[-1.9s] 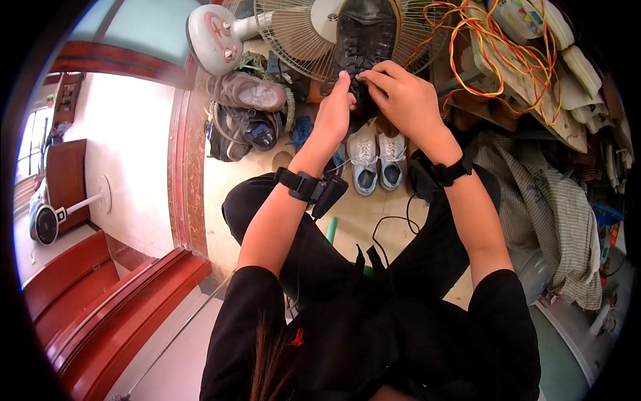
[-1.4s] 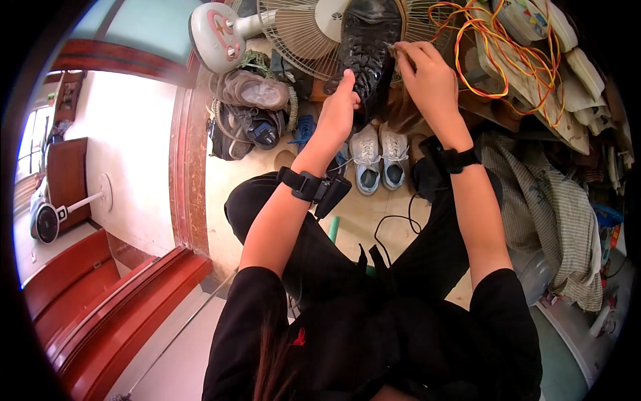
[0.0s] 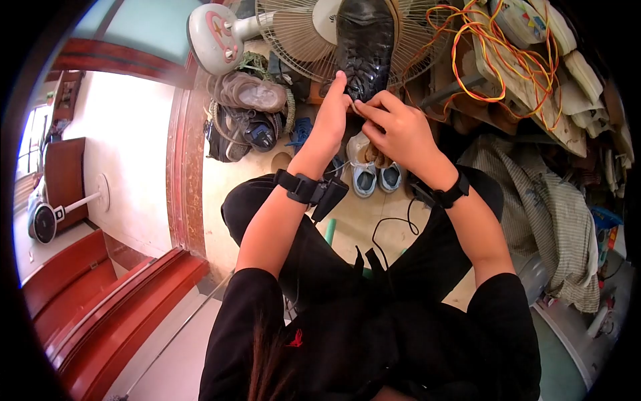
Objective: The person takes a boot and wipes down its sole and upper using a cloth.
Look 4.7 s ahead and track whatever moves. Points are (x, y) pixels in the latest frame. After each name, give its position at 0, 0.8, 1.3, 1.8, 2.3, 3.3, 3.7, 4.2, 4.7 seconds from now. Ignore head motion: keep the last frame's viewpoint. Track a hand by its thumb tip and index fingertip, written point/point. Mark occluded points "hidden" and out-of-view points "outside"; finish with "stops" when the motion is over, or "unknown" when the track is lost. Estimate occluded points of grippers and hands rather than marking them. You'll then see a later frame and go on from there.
black leather boot: (364, 48) (356, 55) (356, 58) (357, 62) (356, 58) (357, 59) (356, 61) (355, 60) (354, 65)
brown cloth: (375, 153) (382, 132) (362, 133) (365, 133) (371, 150) (369, 141) (382, 124) (378, 116) (360, 143)
left hand: (339, 74)/(363, 102) (318, 68)/(361, 84) (314, 69)/(355, 76) (310, 69)/(353, 74) (317, 66)/(352, 86) (320, 67)/(360, 91) (319, 63)/(364, 87) (317, 66)/(358, 84) (304, 67)/(345, 76)
right hand: (368, 122)/(361, 108) (375, 98)/(369, 84) (359, 132)/(351, 103) (365, 133)/(354, 102) (364, 122)/(363, 94) (364, 123)/(367, 104) (386, 80)/(390, 65) (378, 105)/(369, 75) (363, 138)/(350, 127)

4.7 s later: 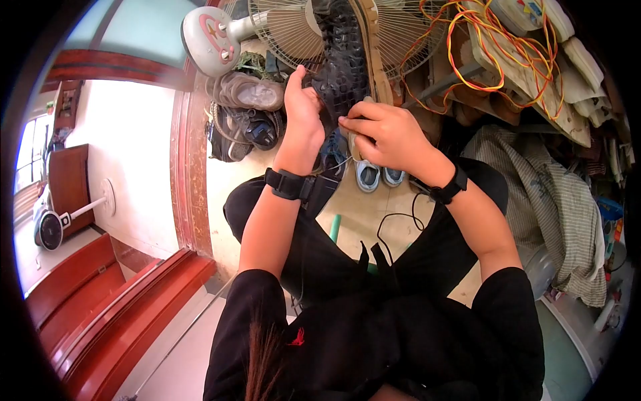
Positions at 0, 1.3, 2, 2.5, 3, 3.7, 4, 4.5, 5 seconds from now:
brown cloth: (358, 138) (366, 144) (374, 115) (374, 115) (372, 117) (370, 124) (382, 105) (381, 114) (374, 119)
left hand: (298, 65)/(340, 72) (297, 64)/(337, 74) (347, 89)/(349, 92) (346, 89)/(351, 93) (340, 93)/(337, 98) (336, 83)/(322, 92) (339, 83)/(325, 91) (329, 83)/(323, 90) (328, 80)/(313, 92)
right hand: (360, 133)/(346, 123) (366, 126)/(363, 116) (365, 73)/(374, 61) (364, 76)/(370, 62) (362, 79)/(366, 66) (358, 105)/(358, 95) (373, 71)/(376, 63) (375, 69)/(377, 60) (365, 94)/(366, 82)

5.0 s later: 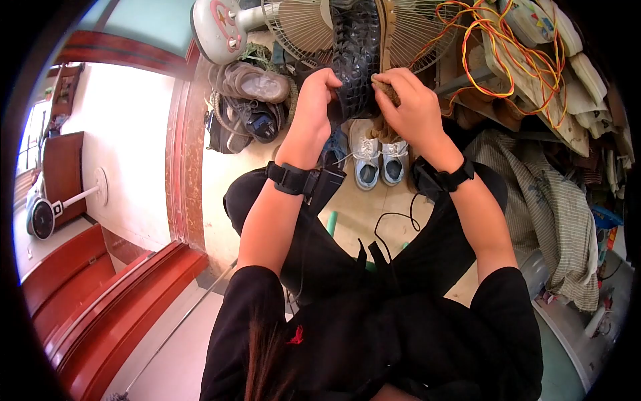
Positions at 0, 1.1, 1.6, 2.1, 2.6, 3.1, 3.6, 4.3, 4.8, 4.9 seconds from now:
brown cloth: (386, 115) (371, 121) (395, 101) (361, 130) (386, 111) (379, 106) (363, 127) (389, 102) (357, 136) (357, 129)
left hand: (345, 73)/(329, 83) (354, 73)/(341, 82) (354, 71)/(340, 82) (350, 74)/(337, 84) (349, 72)/(339, 81) (347, 72)/(333, 84) (353, 72)/(341, 82) (334, 74)/(340, 76) (334, 71)/(331, 75) (330, 71)/(340, 70)
right hand: (379, 90)/(380, 79) (366, 120)/(370, 109) (386, 79)/(394, 72) (354, 125)/(360, 114) (376, 93)/(385, 85) (367, 100)/(376, 90) (361, 119)/(365, 110) (383, 86)/(389, 78) (355, 130)/(353, 114) (355, 128)/(351, 100)

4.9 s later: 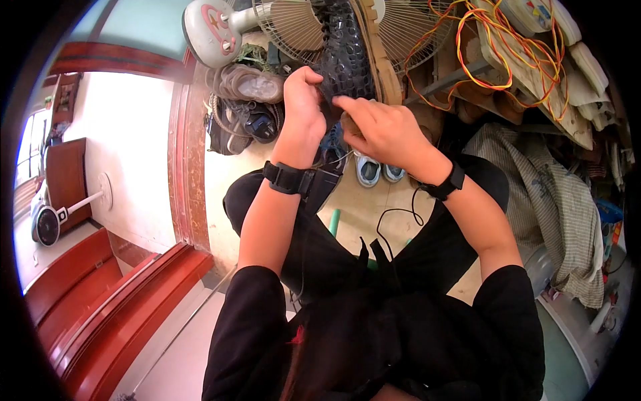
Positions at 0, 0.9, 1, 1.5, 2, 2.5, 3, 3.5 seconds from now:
brown cloth: (351, 128) (373, 119) (379, 123) (373, 116) (377, 127) (373, 124) (378, 120) (373, 124)
left hand: (320, 71)/(330, 68) (319, 71)/(340, 62) (322, 73)/(342, 64) (322, 76)/(340, 68) (326, 75)/(345, 67) (336, 72)/(324, 80) (331, 78)/(341, 73) (334, 73)/(326, 82)
right hand: (349, 127)/(343, 99) (367, 95)/(369, 84) (370, 83)/(372, 72) (365, 93)/(369, 86) (367, 104)/(370, 93) (368, 103)/(368, 90) (369, 90)/(374, 82) (365, 99)/(372, 92)

